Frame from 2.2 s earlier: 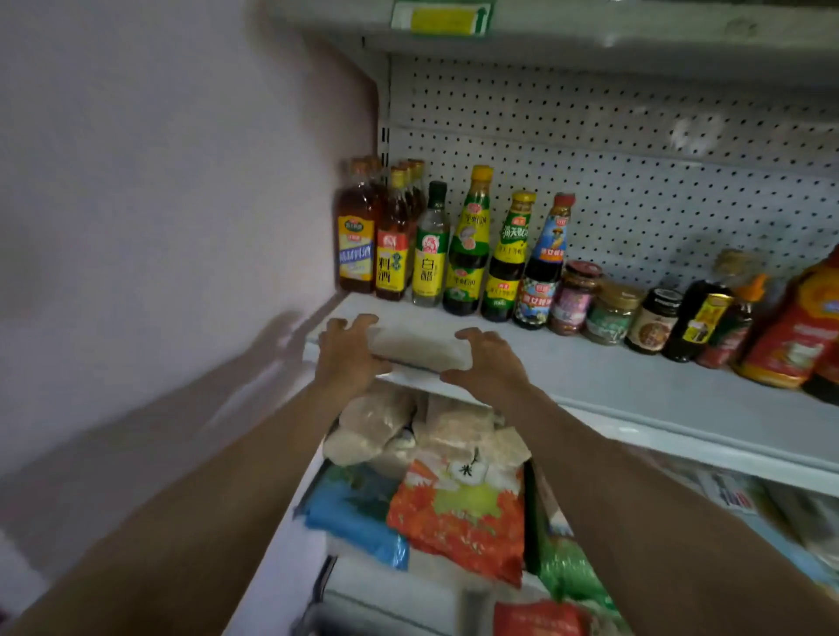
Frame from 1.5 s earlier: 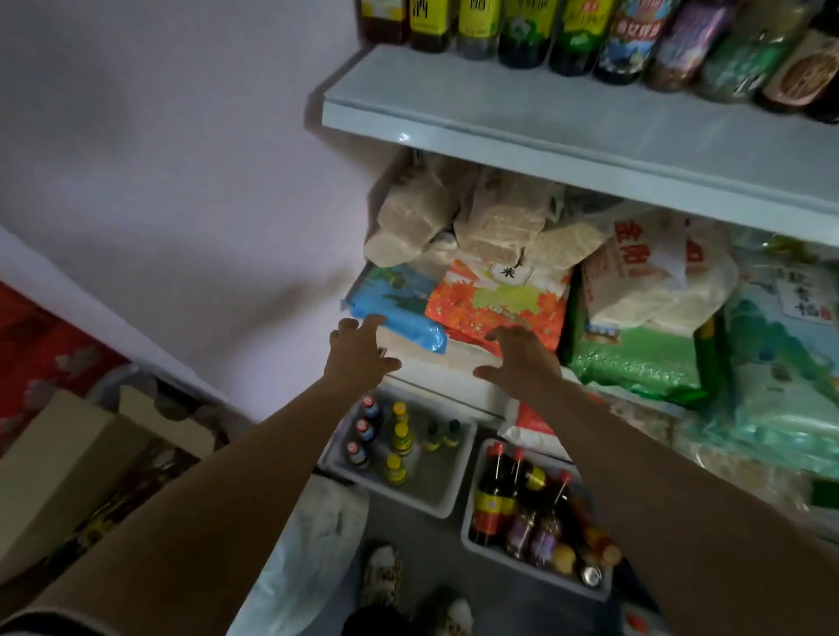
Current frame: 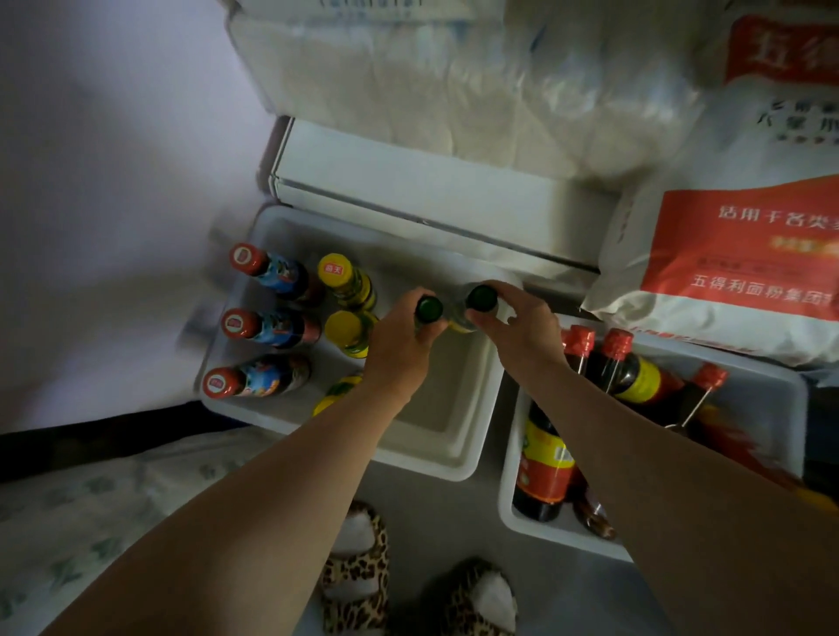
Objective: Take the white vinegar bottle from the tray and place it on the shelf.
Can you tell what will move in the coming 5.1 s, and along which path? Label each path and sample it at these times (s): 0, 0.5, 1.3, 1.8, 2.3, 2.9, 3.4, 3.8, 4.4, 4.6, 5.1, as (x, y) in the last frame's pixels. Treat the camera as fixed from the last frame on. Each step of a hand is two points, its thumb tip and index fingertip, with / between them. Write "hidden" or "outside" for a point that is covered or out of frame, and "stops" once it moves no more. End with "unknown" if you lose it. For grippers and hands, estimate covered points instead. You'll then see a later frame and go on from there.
white vinegar bottle, green cap: (430, 316) (457, 358) hidden hidden hidden hidden hidden hidden hidden hidden hidden
white vinegar bottle, green cap: (469, 309) (555, 329) hidden hidden hidden hidden hidden hidden hidden hidden hidden
left hand: (444, 315)/(434, 304) (461, 293)/(436, 287) unknown
right hand: (469, 310)/(477, 284) (570, 284)/(572, 269) unknown

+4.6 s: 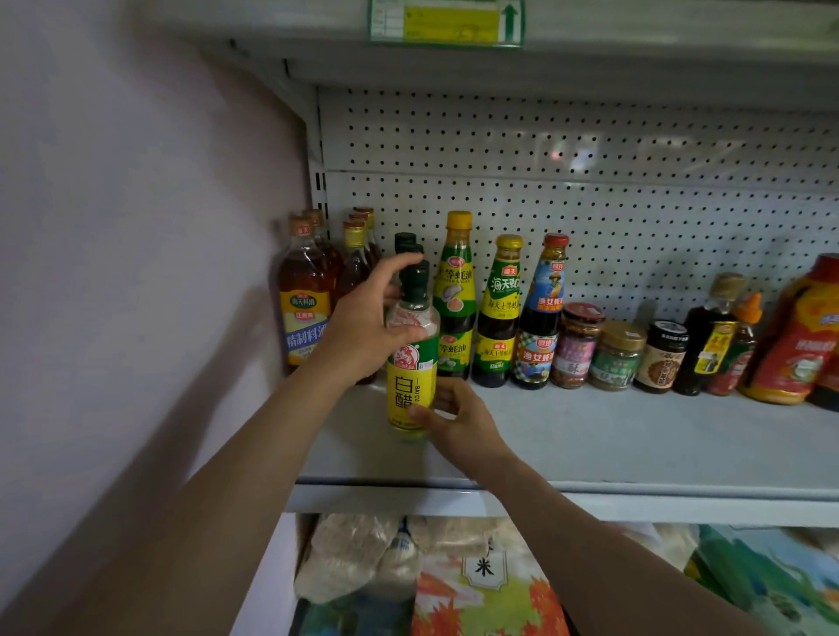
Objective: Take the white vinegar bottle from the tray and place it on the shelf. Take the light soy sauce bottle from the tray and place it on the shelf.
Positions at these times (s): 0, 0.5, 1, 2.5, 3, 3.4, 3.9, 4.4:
white vinegar bottle, green cap: (412, 357) (409, 348) (408, 338) (401, 321) (400, 317) (402, 317) (416, 332) (416, 332)
left hand: (431, 335)/(421, 255) (426, 330)/(416, 256) (422, 321)/(412, 251) (417, 296)/(402, 236) (415, 292)/(401, 234) (416, 294)/(403, 231) (412, 398)/(389, 339) outside/(388, 587)
right hand: (407, 410)/(424, 387) (405, 399)/(422, 378) (405, 385)/(420, 365) (404, 361)/(420, 369) (407, 356)/(428, 381) (407, 358)/(426, 377) (478, 419)/(503, 382) (504, 615)/(499, 538)

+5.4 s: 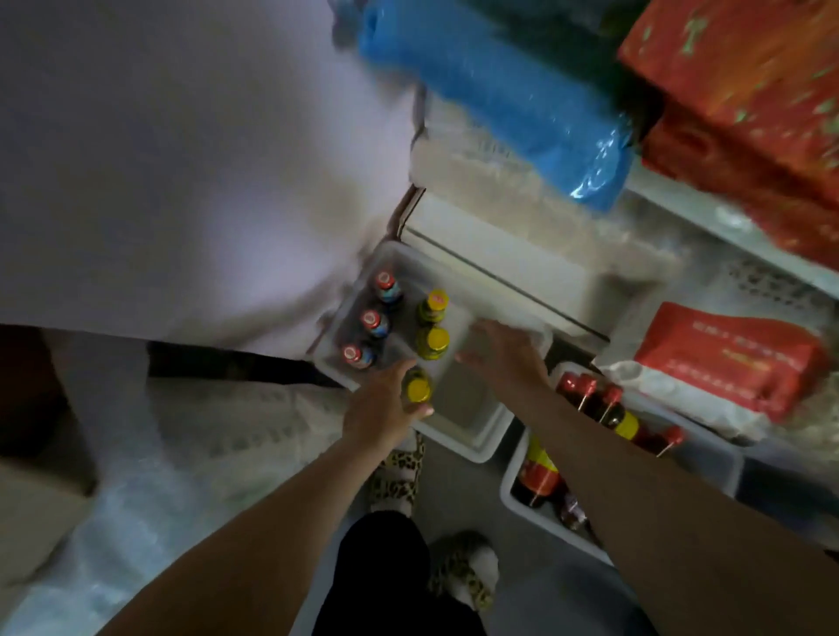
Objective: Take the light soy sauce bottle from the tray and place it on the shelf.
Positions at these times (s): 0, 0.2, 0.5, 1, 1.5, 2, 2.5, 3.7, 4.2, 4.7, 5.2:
oyster sauce bottle, yellow cap: (417, 387) (417, 387) (415, 379) (425, 368) hidden hidden hidden hidden hidden hidden hidden
oyster sauce bottle, yellow cap: (433, 342) (433, 342) (430, 337) (458, 348) (735, 411) hidden hidden hidden hidden hidden hidden
left hand: (433, 407)/(414, 359) (435, 405)/(421, 364) (428, 406)/(426, 376) (440, 383)/(428, 357) (747, 343)/(649, 272) unknown
right hand: (453, 354)/(468, 327) (431, 352)/(443, 324) (427, 349)/(434, 322) (451, 339)/(462, 326) (779, 319)/(778, 282) unknown

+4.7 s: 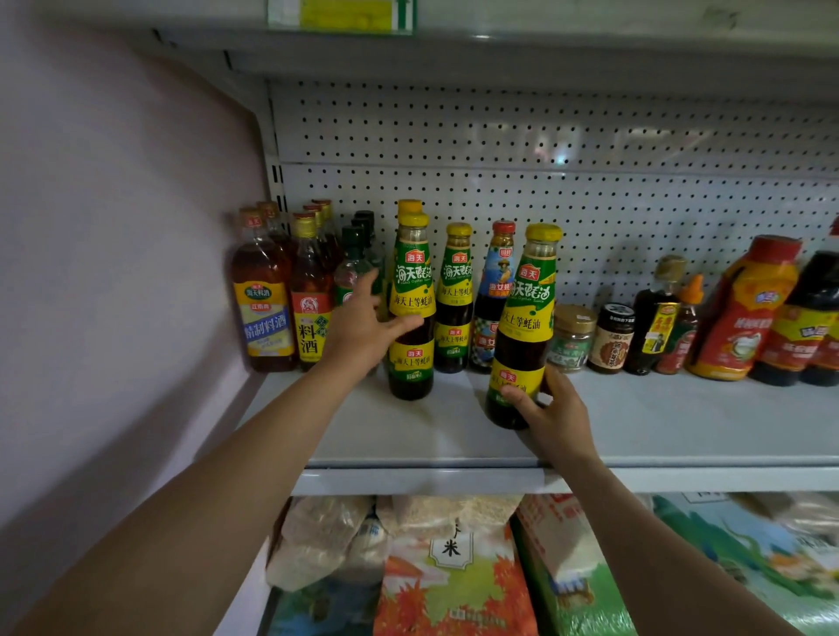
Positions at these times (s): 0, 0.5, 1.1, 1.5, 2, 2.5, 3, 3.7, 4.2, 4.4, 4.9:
oyster sauce bottle, yellow cap: (412, 309) hidden hidden hidden hidden hidden hidden hidden (414, 218) stops
oyster sauce bottle, yellow cap: (526, 328) (405, 339) (412, 336) (413, 334) (409, 321) (405, 309) stops
left hand: (423, 317)/(377, 268) (426, 309)/(426, 222) (423, 306)/(424, 223) (424, 301)/(422, 223) (419, 290)/(417, 220) (418, 279)/(411, 212) (414, 272)/(406, 210) (410, 270)/(406, 206) (412, 305)/(380, 232) (389, 405)/(360, 349) outside/(294, 584)
right hand: (504, 389)/(523, 367) (399, 402)/(422, 370) (407, 393)/(422, 364) (410, 393)/(422, 363) (408, 377)/(417, 348) (409, 363)/(420, 351) (402, 355)/(419, 350) (403, 353)/(423, 349) (460, 386)/(481, 340) (465, 423)/(479, 365) outside/(392, 552)

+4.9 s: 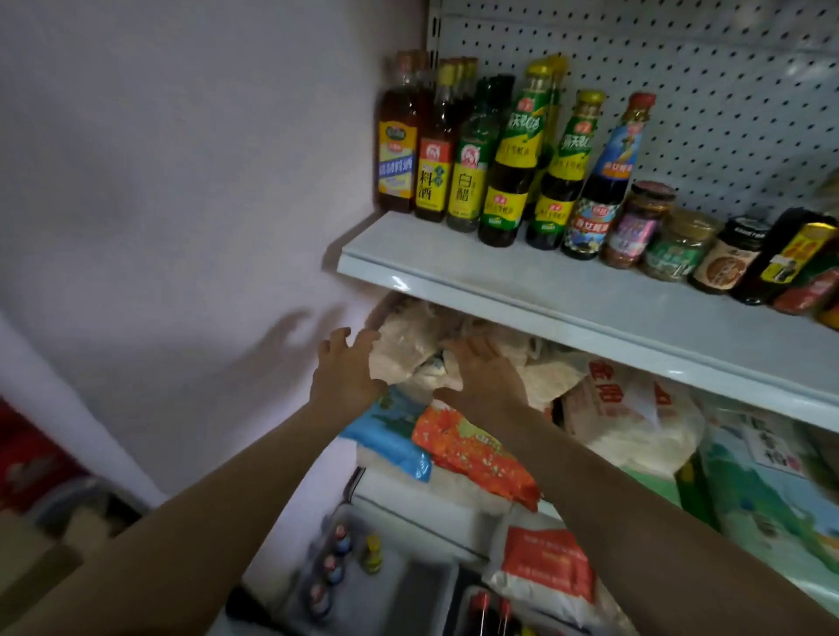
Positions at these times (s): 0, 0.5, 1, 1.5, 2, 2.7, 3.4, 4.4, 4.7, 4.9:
small oyster sauce bottle, yellow cap: (372, 553) (372, 553) (372, 553) (372, 553) (370, 546) (390, 556) (483, 449) (669, 234) (678, 229) (681, 231)
blue-label sauce bottle, red cap: (319, 598) (319, 598) (319, 598) (319, 598) (320, 589) (338, 571) (413, 417) (595, 199) (620, 194) (627, 193)
left hand: (383, 384)/(373, 336) (333, 478)/(321, 441) (337, 547)/(321, 545) (328, 586)/(316, 579) (324, 591)/(316, 581) (334, 555)/(329, 554) (425, 343)/(422, 346) (660, 85)/(649, 96) (678, 100)/(669, 107) (690, 103)/(682, 107)
right hand: (433, 391)/(443, 340) (385, 476)/(395, 440) (375, 528)/(386, 520) (372, 546)/(377, 528) (368, 550)/(370, 531) (389, 538)/(398, 533) (485, 410)/(499, 412) (724, 125)/(727, 159) (715, 127)/(718, 150) (721, 134)/(726, 157)

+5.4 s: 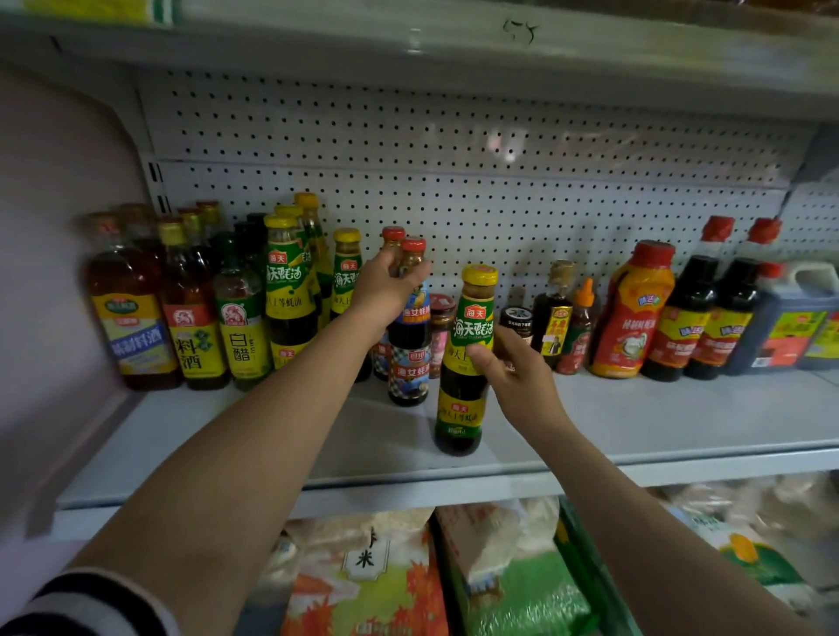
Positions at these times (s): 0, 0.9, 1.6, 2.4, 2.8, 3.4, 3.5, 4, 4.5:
small oyster sauce bottle, yellow cap: (467, 363) (355, 357) (342, 335) (343, 333) (341, 329) (342, 324) (342, 322) stops
small oyster sauce bottle, yellow cap: (346, 282) (346, 282) (356, 238) (352, 236) (353, 235) (355, 233) stops
left hand: (429, 262)/(421, 255) (369, 310)/(368, 260) (355, 287)/(349, 244) (352, 285)/(347, 243) (350, 282)/(343, 239) (351, 272)/(339, 225) stops
right hand: (470, 348)/(470, 330) (347, 411)/(368, 374) (342, 390)/(353, 363) (339, 388)/(357, 359) (341, 385)/(358, 363) (341, 377)/(366, 360) (340, 375)/(367, 357) (345, 379)/(362, 360) (338, 385)/(359, 358)

